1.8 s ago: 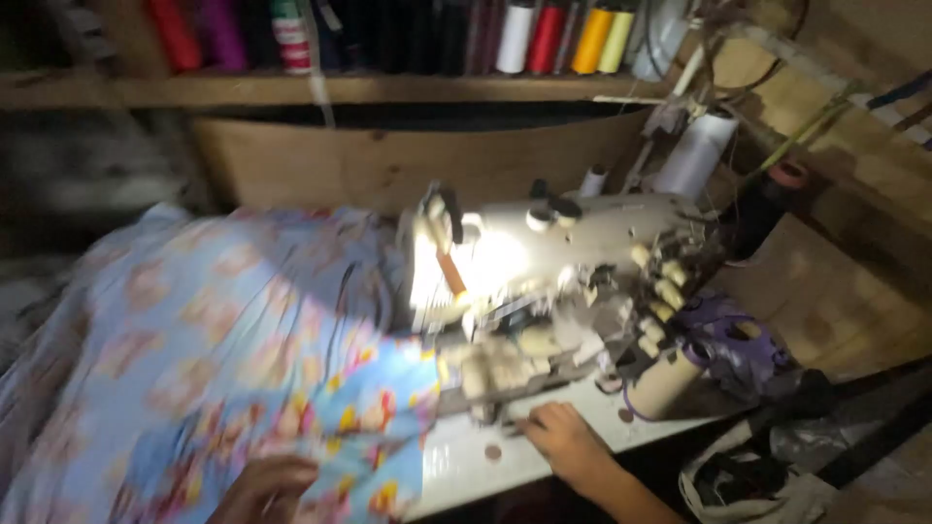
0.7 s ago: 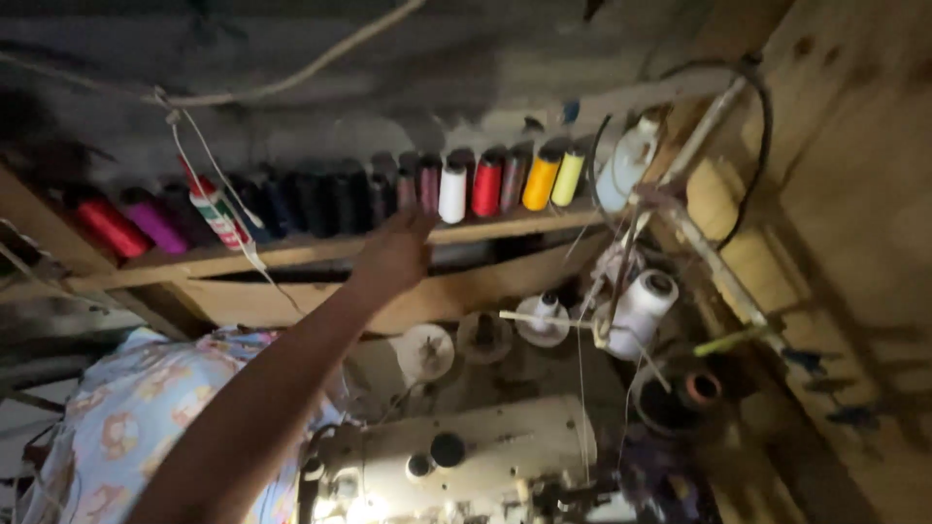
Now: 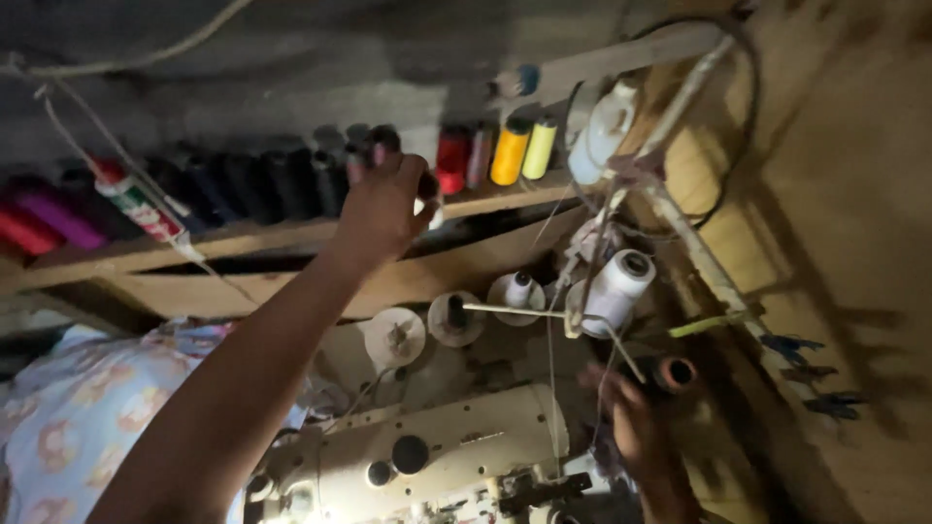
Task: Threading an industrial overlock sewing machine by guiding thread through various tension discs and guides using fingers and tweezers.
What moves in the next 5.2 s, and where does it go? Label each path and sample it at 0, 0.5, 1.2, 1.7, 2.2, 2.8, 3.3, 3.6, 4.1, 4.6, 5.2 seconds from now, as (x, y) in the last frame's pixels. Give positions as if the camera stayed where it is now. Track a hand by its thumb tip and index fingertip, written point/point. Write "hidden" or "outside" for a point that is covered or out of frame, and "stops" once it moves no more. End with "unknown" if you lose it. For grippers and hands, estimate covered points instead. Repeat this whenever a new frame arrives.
small white thread spool: (430, 207) (420, 310) (449, 302) (470, 305) (461, 292) (461, 309) stops
white thread strand: hidden hidden hidden hidden hidden hidden (496, 279) (504, 294) (493, 305) (479, 308) (516, 319)
left hand: (431, 208)/(422, 181) (416, 301)/(406, 270) (454, 283)/(441, 266) (490, 282)/(453, 282) (461, 276)/(439, 266) (476, 291)/(459, 283) (475, 271)/(477, 277) (454, 253)/(447, 253) (502, 280)/(497, 287) (450, 257)/(463, 286) (499, 313)/(489, 304)
right hand: (598, 394)/(587, 375) (441, 306)/(440, 297) (536, 346)/(530, 339) (474, 305)/(481, 300) (478, 324)/(479, 324) (484, 319)/(484, 319) (537, 281)/(532, 272) (566, 311)/(565, 316) (622, 457)/(612, 439) (487, 325)/(482, 322) (546, 336)/(541, 304)

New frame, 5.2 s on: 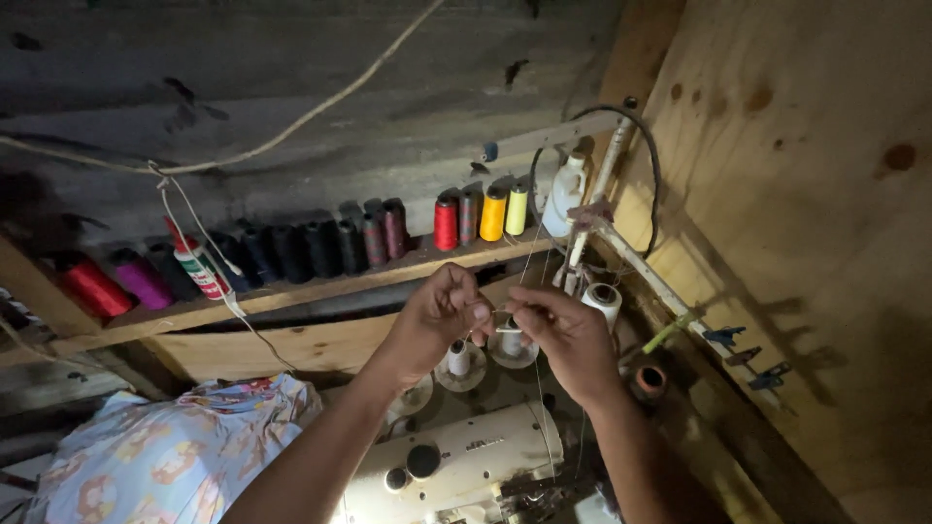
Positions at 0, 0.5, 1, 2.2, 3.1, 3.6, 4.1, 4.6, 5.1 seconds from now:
white thread strand: (497, 309) (504, 310) (511, 303) (448, 231) (574, 206) (568, 212) (579, 217) (586, 210) (582, 217)
thread stand guide arm with blue tape: (546, 138) (546, 138) (546, 138) (513, 148) (581, 185) (618, 206) (619, 209) (613, 202) (592, 192)
left hand: (484, 305)/(477, 301) (500, 309)/(504, 309) (499, 304)/(508, 313) (455, 171)/(455, 170) (554, 218)/(566, 205) (560, 200)/(574, 211) (572, 204)/(584, 209) (583, 208)/(588, 202) (580, 200)/(585, 199)
right hand: (519, 317)/(513, 296) (511, 308)/(504, 306) (537, 305)/(523, 277) (518, 140)/(506, 118) (596, 176)/(589, 200) (615, 178)/(603, 181) (614, 182)/(597, 171) (613, 202)/(622, 174) (585, 218)/(594, 202)

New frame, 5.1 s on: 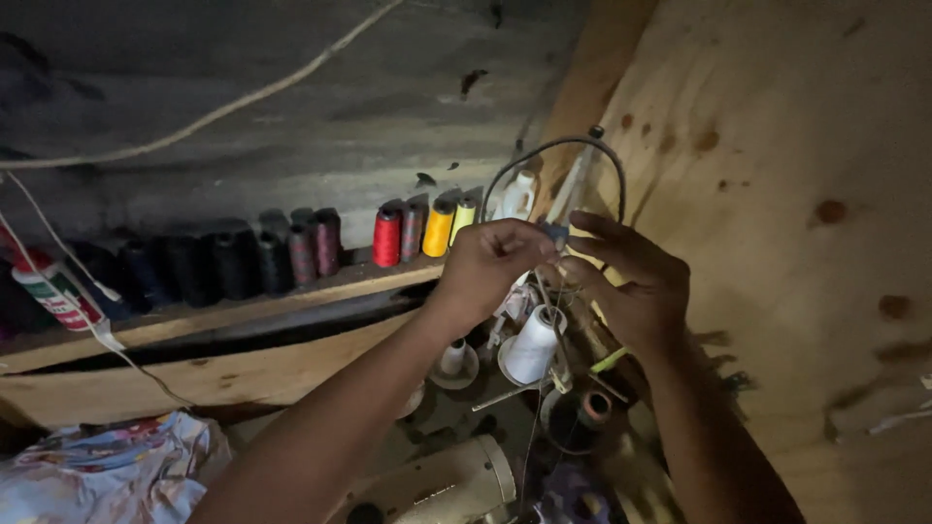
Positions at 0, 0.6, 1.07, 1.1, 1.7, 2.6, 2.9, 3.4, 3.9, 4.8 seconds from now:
white thread strand: (556, 262) (562, 307) (481, 309) (478, 309) (450, 316) (466, 359) (464, 361) (456, 360) (458, 376) (445, 360)
thread stand guide arm with blue tape: (558, 229) (569, 233) (523, 172) (515, 169) (500, 144) stops
left hand: (555, 243)/(559, 242) (582, 268)/(552, 244) (464, 197)/(447, 201) (454, 192)/(436, 196) (431, 177)/(410, 189) (466, 349)/(465, 347) (461, 349)/(459, 344) (452, 346)/(449, 343) (438, 354)/(429, 358) (446, 353)/(444, 357)
right hand: (560, 262)/(571, 247) (549, 351)/(549, 351) (508, 381)/(524, 398) (507, 381)/(520, 396) (476, 364)/(476, 361) (480, 372)/(486, 355) (470, 367)/(468, 362) (462, 366)/(462, 362) (474, 400)/(475, 399) (454, 392)/(447, 373)

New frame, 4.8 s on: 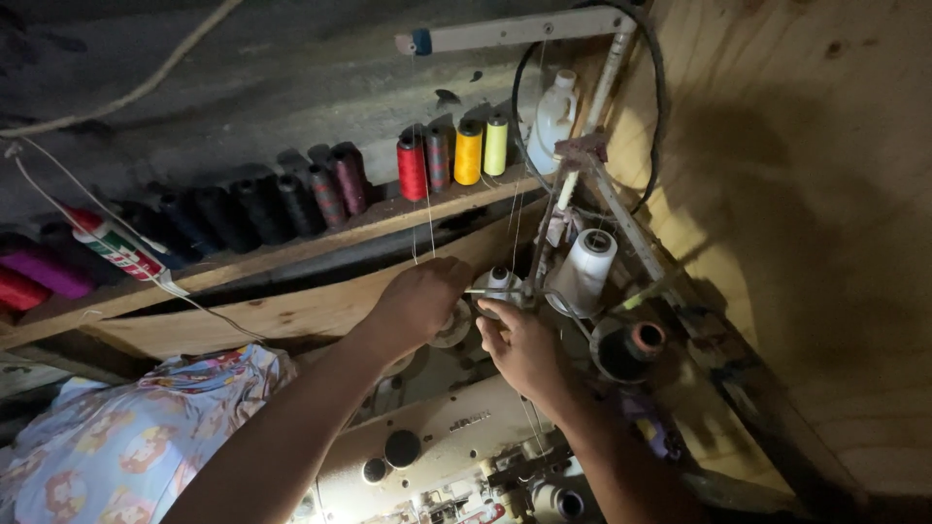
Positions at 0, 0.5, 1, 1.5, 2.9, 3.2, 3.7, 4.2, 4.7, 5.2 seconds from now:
white thread strand: (469, 291) (467, 294) (465, 295) (526, 381) (478, 388) (477, 387) (478, 390) (477, 370) (487, 366) (511, 417)
left hand: (468, 284)/(468, 289) (465, 310)/(458, 292) (458, 317)/(459, 294) (541, 428)/(545, 423) (533, 462)/(536, 467) (523, 463)/(534, 469) (521, 464)/(532, 463) (504, 467)/(532, 446) (502, 465)/(522, 459) (471, 478)/(464, 492)
right hand: (480, 323)/(473, 304) (466, 310)/(470, 290) (466, 298)/(466, 301) (548, 428)/(540, 441) (597, 506)/(589, 495) (592, 506)/(584, 493) (577, 504)/(572, 482) (548, 505)/(546, 484) (545, 502)/(544, 478) outside/(532, 511)

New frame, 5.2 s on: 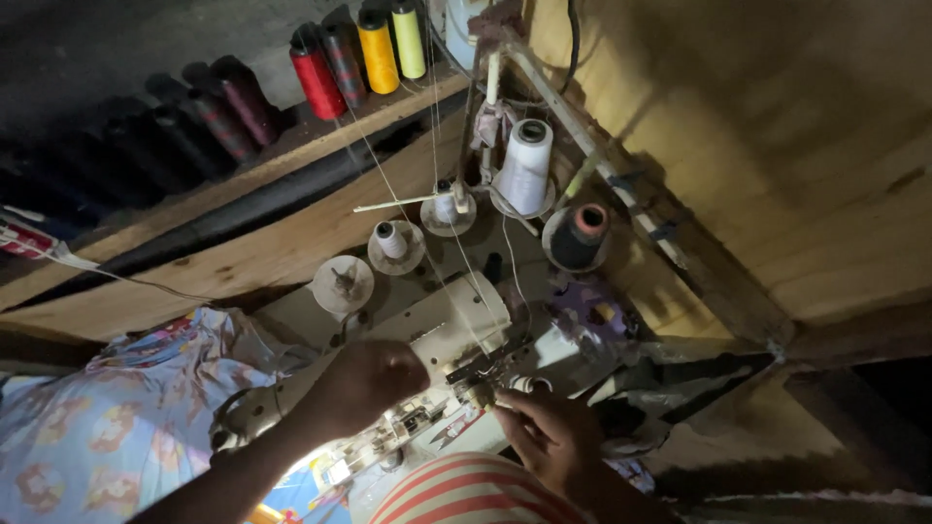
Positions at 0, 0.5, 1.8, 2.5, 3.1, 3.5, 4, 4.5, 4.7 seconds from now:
white thread strand: (463, 317) (462, 325) (460, 325) (461, 322) (442, 275) (446, 276) stops
left hand: (431, 380)/(427, 393) (451, 462)/(449, 468) (455, 371)/(458, 378) (470, 382)/(475, 378) (469, 350)/(470, 351) (476, 356)/(479, 355) (478, 364)/(483, 357) stops
right hand: (497, 412)/(494, 397) (459, 444)/(471, 468) (471, 397)/(468, 391) (479, 393)/(477, 385) (539, 383)/(539, 375) (543, 392)/(544, 381) (542, 394)/(544, 384) (520, 393)/(520, 382) (490, 392)/(498, 378)

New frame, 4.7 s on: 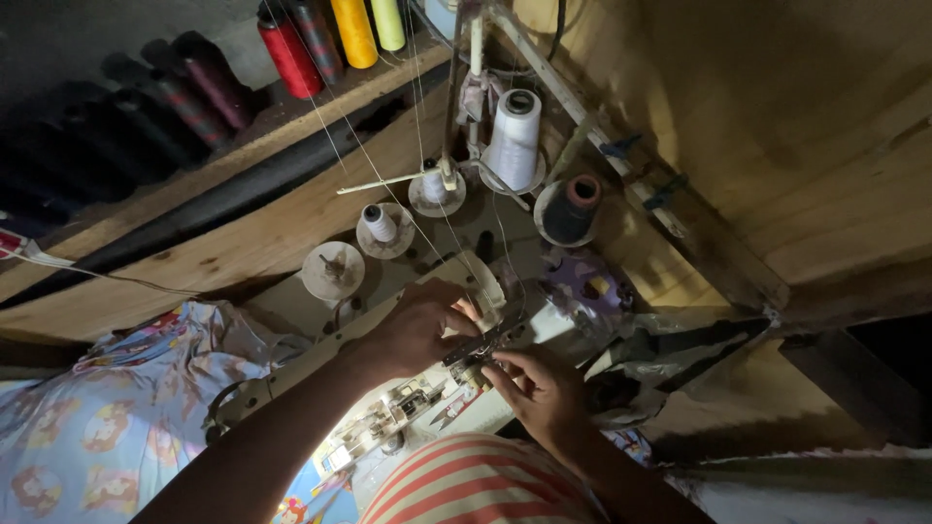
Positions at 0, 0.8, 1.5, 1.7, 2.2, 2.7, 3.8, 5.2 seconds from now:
white thread strand: (440, 259) (438, 256) (469, 322) stops
left hand: (476, 351)/(483, 341) (465, 332)/(485, 317) (489, 438)/(493, 413) (488, 425)/(491, 428) (476, 404)/(478, 409) (452, 400)/(453, 400) (430, 409)/(435, 409) (437, 459)/(434, 462)
right hand: (486, 372)/(494, 357) (502, 400)/(504, 405) (505, 428)/(532, 423) (498, 437)/(520, 416) (499, 396)/(496, 400) (491, 356)/(488, 359) (507, 370)/(503, 349) (507, 396)/(512, 407)

